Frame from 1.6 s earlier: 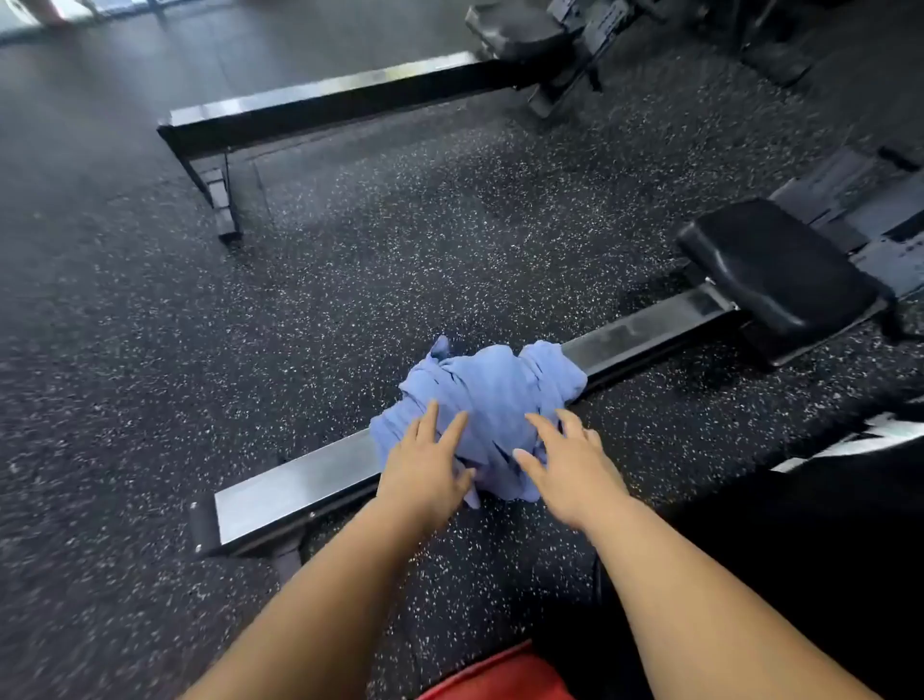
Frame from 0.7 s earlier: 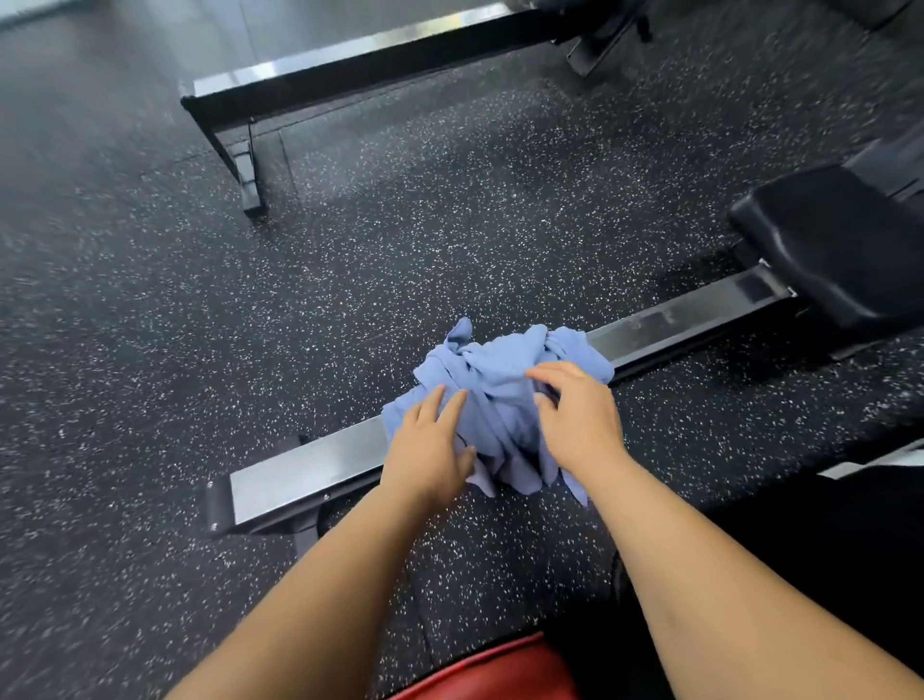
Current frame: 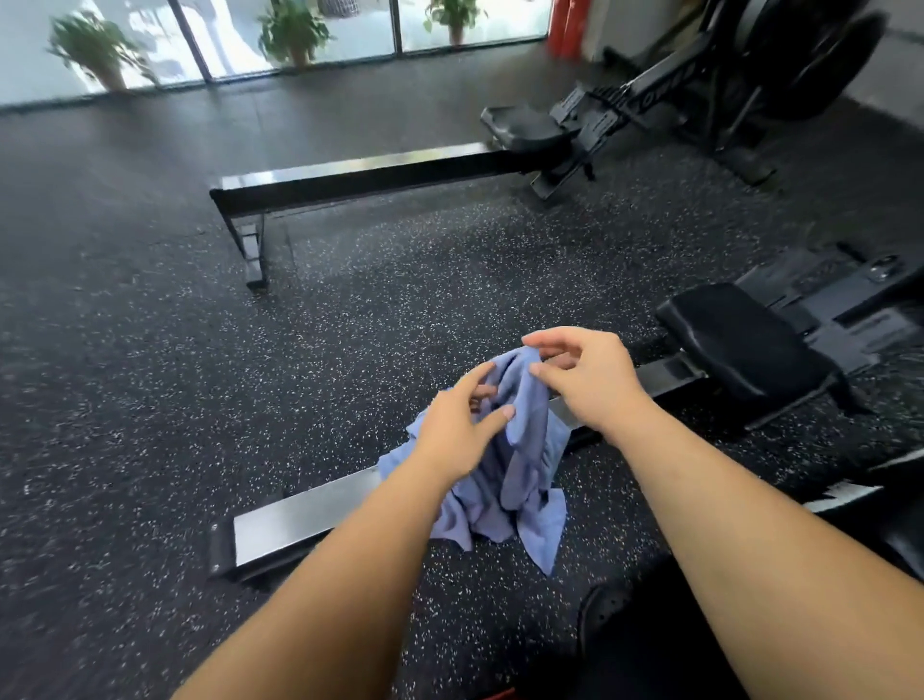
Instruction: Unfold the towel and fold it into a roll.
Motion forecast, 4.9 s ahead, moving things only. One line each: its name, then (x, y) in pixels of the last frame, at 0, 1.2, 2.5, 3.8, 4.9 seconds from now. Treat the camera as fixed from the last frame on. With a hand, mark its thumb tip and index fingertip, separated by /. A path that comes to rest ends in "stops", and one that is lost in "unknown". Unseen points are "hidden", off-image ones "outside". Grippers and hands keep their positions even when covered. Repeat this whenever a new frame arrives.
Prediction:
light blue towel: (523, 430) outside outside outside outside
left hand: (510, 414)/(492, 370) outside outside outside outside
right hand: (538, 371)/(525, 343) outside outside outside outside

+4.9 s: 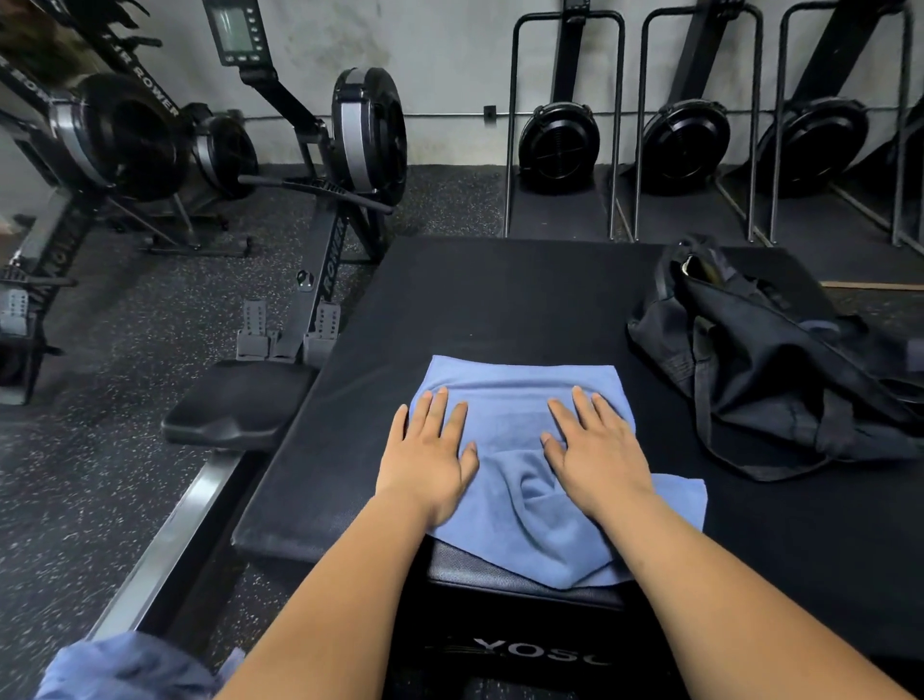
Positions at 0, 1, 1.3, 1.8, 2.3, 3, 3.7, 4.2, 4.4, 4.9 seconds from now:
light blue towel: (520, 465) (540, 480) (537, 482) (542, 483) (542, 485) (544, 465) (530, 454) (531, 461) (521, 461) (520, 455)
left hand: (470, 440)/(458, 399) (502, 507)/(504, 501) (446, 482)/(448, 456) (534, 575)/(517, 491) (526, 549)/(518, 490) (470, 482)/(476, 487) (556, 510)/(545, 498) (497, 391)/(493, 397) (472, 418)/(468, 403) (446, 462)/(438, 442)
right hand: (548, 430)/(558, 395) (593, 528)/(623, 534) (597, 487)/(599, 482) (587, 473)/(590, 480) (585, 522)/(589, 517) (616, 465)/(622, 469) (612, 510)/(620, 498) (635, 418)/(626, 407) (634, 444)/(623, 443) (606, 513)/(614, 511)

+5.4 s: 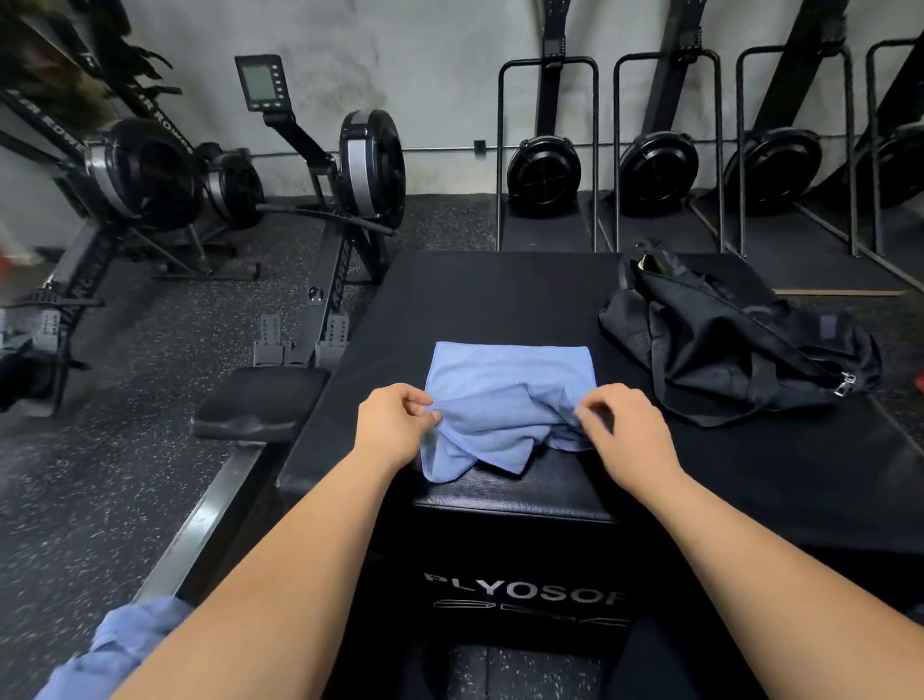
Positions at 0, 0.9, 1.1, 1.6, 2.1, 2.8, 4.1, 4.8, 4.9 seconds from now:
light blue towel: (505, 404) (504, 396) (501, 403) (503, 407) (501, 406) (501, 386) (531, 316) (514, 382) (512, 444)
left hand: (435, 416)/(430, 408) (426, 340)/(430, 339) (433, 348)/(435, 347) (438, 342)/(435, 346) (446, 339)/(440, 337) (430, 322)/(429, 309) (360, 179)/(357, 182) (352, 224)/(356, 233) (373, 291)/(368, 301)
right hand: (581, 416)/(585, 416) (601, 348)/(591, 343) (590, 358)/(586, 357) (586, 352)/(591, 350) (593, 351)/(593, 347) (593, 339)/(594, 336) (697, 154)/(706, 159) (679, 212)/(670, 225) (645, 290)/(650, 298)

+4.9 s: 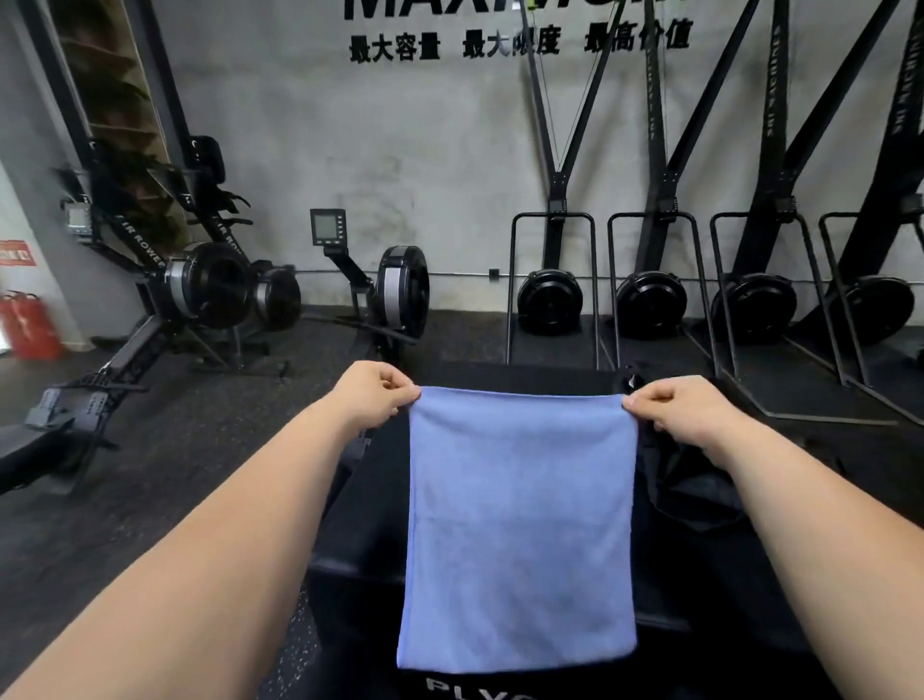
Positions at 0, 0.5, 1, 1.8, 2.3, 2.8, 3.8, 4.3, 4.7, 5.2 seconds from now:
light blue towel: (520, 527) (522, 537) (512, 538) (513, 525) (513, 530) (513, 527) (511, 511) stops
left hand: (414, 392)/(410, 399) (425, 437)/(431, 437) (490, 511)/(465, 478) (502, 554)/(494, 512) (485, 583)/(480, 530) (487, 592)/(488, 535) (454, 570)/(447, 574) (454, 602)/(444, 575) (434, 575)/(437, 573) (418, 525)/(420, 529)
right hand: (624, 403)/(629, 409) (606, 444)/(596, 450) (531, 506)/(552, 481) (525, 535)/(533, 501) (547, 583)/(542, 550) (549, 613)/(544, 573) (576, 569)/(573, 564) (606, 580)/(594, 565) (609, 549)/(605, 544) (620, 536)/(620, 530)

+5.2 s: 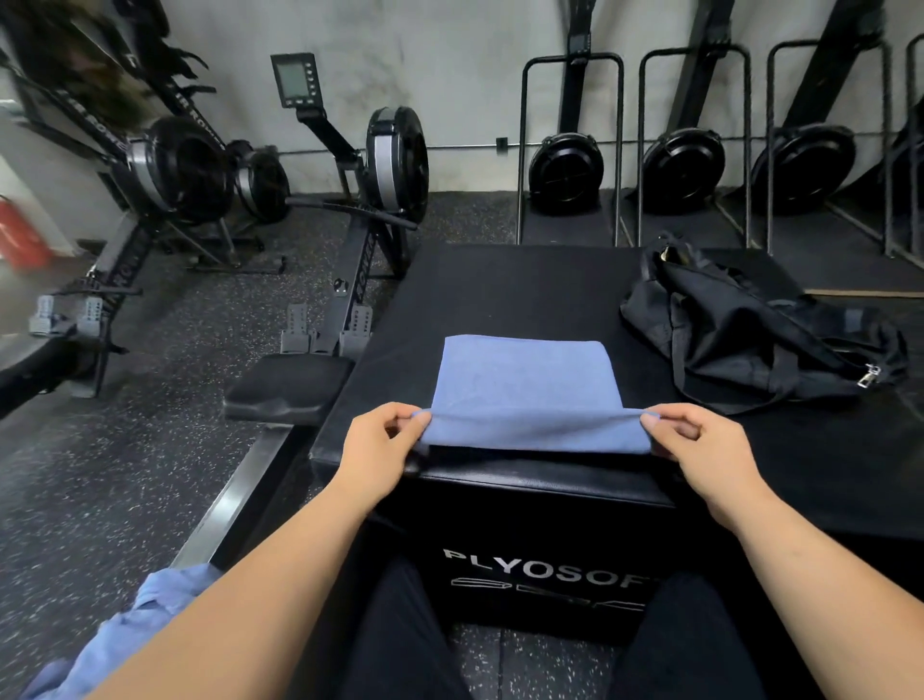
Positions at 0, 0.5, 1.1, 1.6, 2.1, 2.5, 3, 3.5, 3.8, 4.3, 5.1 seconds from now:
light blue towel: (530, 397) (539, 425) (534, 410) (533, 407) (535, 407) (535, 407) (548, 402) (544, 395) (541, 387) stops
left hand: (424, 418)/(426, 422) (434, 402)/(438, 405) (451, 388)/(456, 377) (462, 390)/(452, 357) (448, 414)/(449, 387) (516, 406)/(495, 370) (498, 405)/(488, 382) (493, 401)/(484, 377) (503, 407)/(497, 377) (513, 426)/(514, 391) (504, 462)/(511, 432)
right hand: (646, 422)/(646, 416) (652, 413)/(650, 398) (621, 387)/(608, 374) (619, 388)/(612, 363) (627, 409)/(628, 389) (553, 404)/(557, 374) (558, 406)/(578, 376) (519, 384)/(524, 369) (532, 405)/(537, 376) (568, 429)/(562, 395) (589, 439)/(593, 431)

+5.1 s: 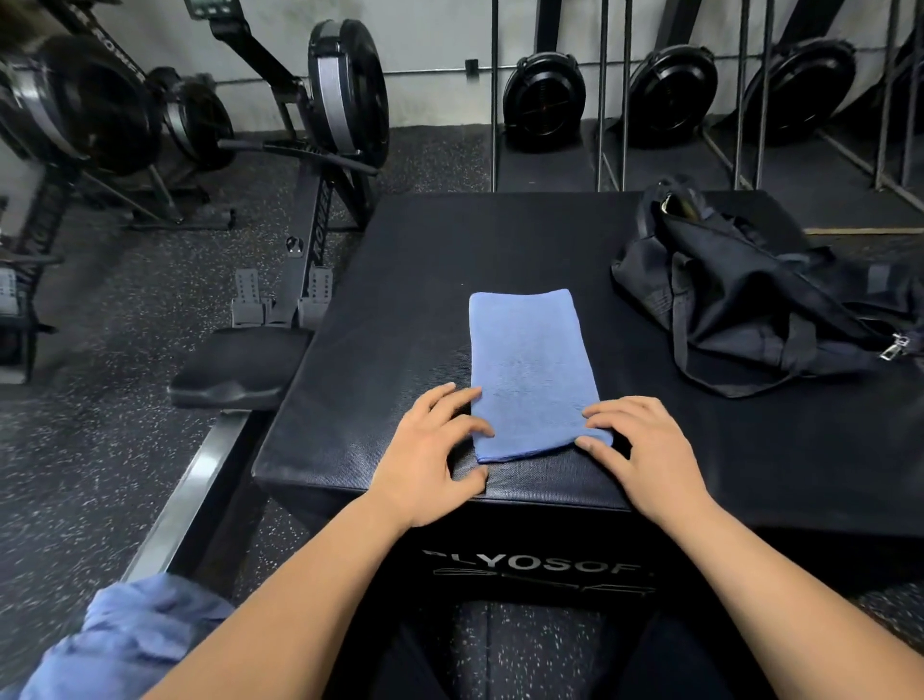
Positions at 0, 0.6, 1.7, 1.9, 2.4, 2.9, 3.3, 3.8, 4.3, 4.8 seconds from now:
left hand: (484, 471)/(490, 435) (476, 429)/(475, 428) (472, 427)/(476, 425) (480, 434)/(477, 422) (470, 421)/(472, 415) (471, 421)/(461, 411) (471, 424)/(472, 412) (469, 417)/(465, 421) (469, 417)/(468, 405) (476, 427)/(469, 399)
right hand: (581, 439)/(585, 427) (578, 447)/(588, 431) (590, 429)/(590, 422) (590, 431)/(590, 422) (595, 418)/(593, 409) (588, 414)/(607, 421) (586, 430)/(593, 413) (589, 419)/(594, 419) (589, 417)/(591, 405) (585, 430)/(589, 393)

